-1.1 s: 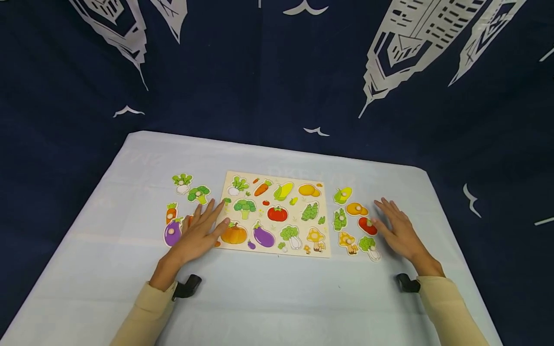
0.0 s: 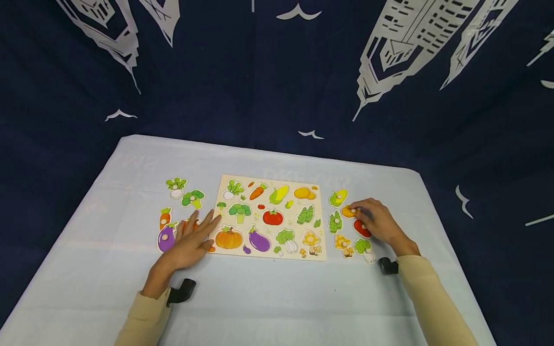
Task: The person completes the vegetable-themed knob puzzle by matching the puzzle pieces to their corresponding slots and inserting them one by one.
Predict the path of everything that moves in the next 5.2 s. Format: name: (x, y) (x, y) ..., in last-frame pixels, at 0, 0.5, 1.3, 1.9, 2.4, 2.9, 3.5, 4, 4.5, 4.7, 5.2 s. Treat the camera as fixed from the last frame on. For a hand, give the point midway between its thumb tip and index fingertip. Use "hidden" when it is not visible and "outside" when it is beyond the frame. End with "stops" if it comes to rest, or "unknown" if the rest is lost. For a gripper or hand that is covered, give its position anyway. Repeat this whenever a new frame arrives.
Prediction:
orange-brown potato puzzle piece: (351, 211) (350, 211) (351, 210) (347, 205) (332, 197) (320, 194) (309, 195) (303, 193) stops
right hand: (360, 211) (358, 213) (359, 211) (354, 205) (339, 196) (327, 193) (316, 194) (308, 192) stops

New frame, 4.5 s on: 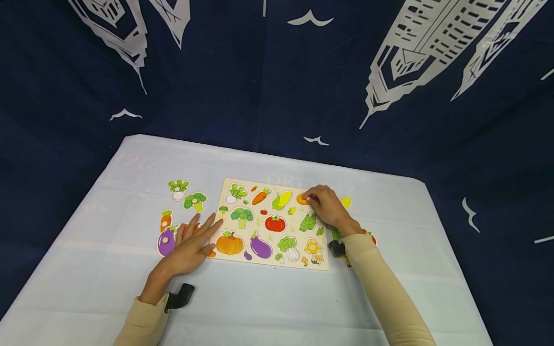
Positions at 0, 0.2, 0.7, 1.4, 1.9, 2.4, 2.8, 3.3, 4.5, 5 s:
yellow corn puzzle piece: (345, 204) (345, 204) (345, 204) (345, 204) (345, 204) (345, 204) (341, 207) (340, 207) (333, 202) (323, 199)
right hand: (311, 198) (311, 198) (312, 197) (324, 198) (336, 201) (344, 205) (347, 206) (347, 206) (340, 199) (331, 197)

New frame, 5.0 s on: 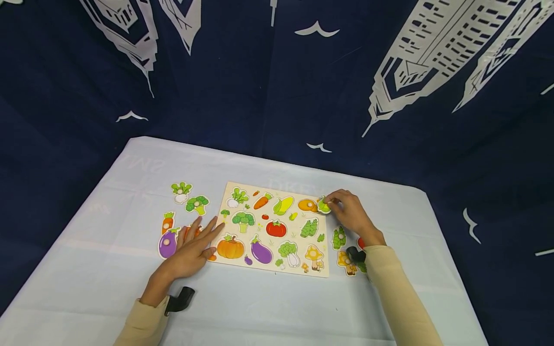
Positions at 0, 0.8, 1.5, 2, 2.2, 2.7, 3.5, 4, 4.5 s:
yellow corn puzzle piece: (325, 205) (304, 204) (286, 206) stops
right hand: (333, 203) (311, 202) (293, 202) (288, 205) (287, 205) (286, 206) (286, 204) (301, 200) (318, 209)

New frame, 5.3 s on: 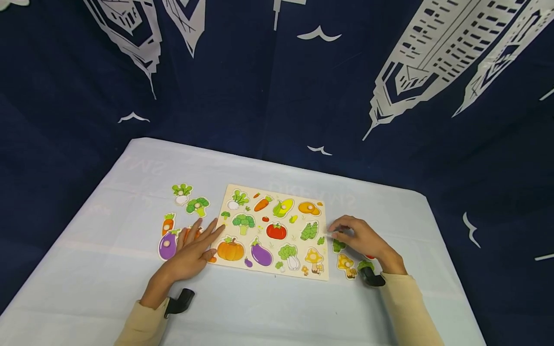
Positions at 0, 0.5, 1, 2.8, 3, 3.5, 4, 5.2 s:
green pea pod puzzle piece: (339, 242) (339, 242) (340, 242) (310, 231) stops
right hand: (337, 234) (343, 240) (346, 241) (318, 230) (315, 231) (314, 231) (318, 230) (350, 266)

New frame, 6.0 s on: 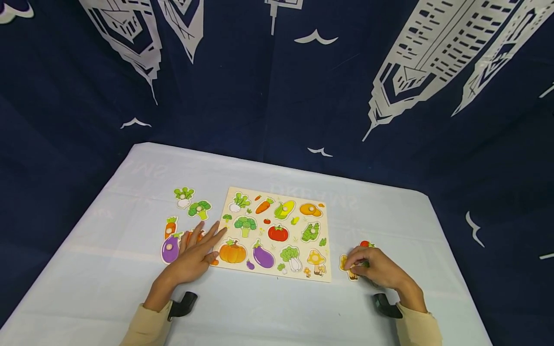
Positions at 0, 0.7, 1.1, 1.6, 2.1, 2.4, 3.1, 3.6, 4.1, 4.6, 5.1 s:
orange mushroom puzzle piece: (349, 266) (340, 261) (329, 258) (318, 260) stops
right hand: (354, 271) (345, 264) (334, 261) (323, 262) (320, 264) (319, 262) (333, 252) (357, 246) (371, 246) stops

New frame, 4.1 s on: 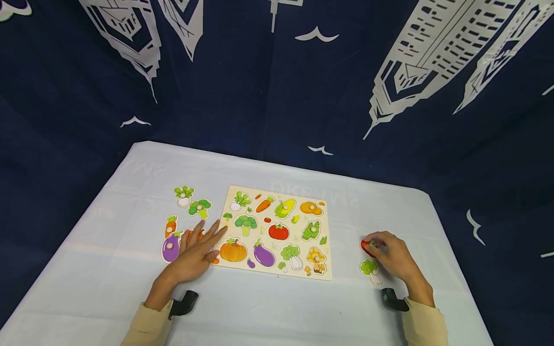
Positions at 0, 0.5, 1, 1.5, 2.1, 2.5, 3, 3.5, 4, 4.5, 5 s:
red tomato puzzle piece: (370, 247) (370, 248) (369, 247) (362, 242) (345, 236) (329, 233) (306, 233) (287, 230) (278, 231) stops
right hand: (372, 245) (374, 249) (374, 248) (367, 241) (350, 236) (334, 234) (312, 234) (292, 230) (282, 231) (281, 230) (297, 233)

